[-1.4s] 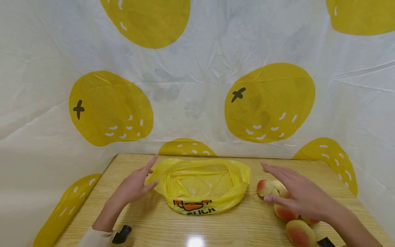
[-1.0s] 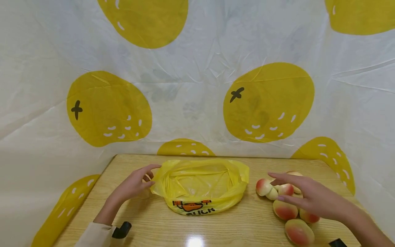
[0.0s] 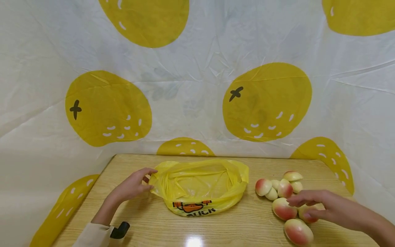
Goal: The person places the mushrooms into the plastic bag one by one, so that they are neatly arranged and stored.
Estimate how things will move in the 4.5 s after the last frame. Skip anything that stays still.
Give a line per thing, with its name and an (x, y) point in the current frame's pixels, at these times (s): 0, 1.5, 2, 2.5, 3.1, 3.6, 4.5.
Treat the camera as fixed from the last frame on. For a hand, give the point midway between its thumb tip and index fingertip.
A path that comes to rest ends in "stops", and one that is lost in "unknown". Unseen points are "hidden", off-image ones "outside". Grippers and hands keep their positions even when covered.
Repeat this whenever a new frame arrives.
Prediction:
red-capped toy mushroom: (298, 231) (297, 239) hidden hidden (278, 235) (275, 234) (262, 197)
right hand: (302, 210) (310, 237) unknown

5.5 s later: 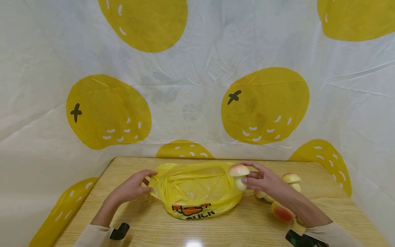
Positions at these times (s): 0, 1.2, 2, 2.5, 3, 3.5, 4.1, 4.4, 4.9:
red-capped toy mushroom: (239, 176) (202, 169) (183, 171) (180, 175) (175, 177) stops
right hand: (246, 172) (207, 167) (187, 170) (183, 173) (179, 176) (179, 176) (182, 175) (184, 175) (188, 176)

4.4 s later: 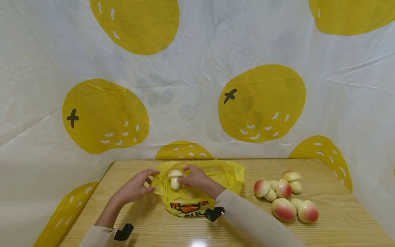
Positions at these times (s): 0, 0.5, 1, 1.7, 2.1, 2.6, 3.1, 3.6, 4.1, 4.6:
right hand: (183, 177) (186, 177) (194, 177) (218, 179) (243, 181) (268, 183) (288, 184) (302, 189) (307, 195) (311, 200)

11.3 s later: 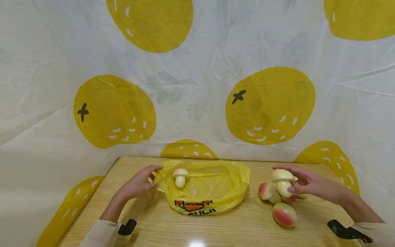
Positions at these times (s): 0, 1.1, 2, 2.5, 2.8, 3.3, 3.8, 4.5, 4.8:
red-capped toy mushroom: (283, 182) (253, 166) (225, 163) (210, 166) (202, 169) (197, 172) (196, 173) stops
right hand: (288, 178) (257, 164) (227, 163) (211, 165) (204, 167) (198, 170) (199, 171) stops

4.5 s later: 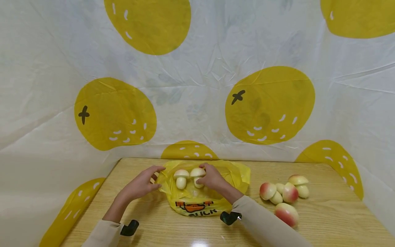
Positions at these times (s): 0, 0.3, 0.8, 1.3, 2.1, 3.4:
right hand: (201, 175) (201, 175) (203, 174) (207, 172) (223, 173) (265, 179)

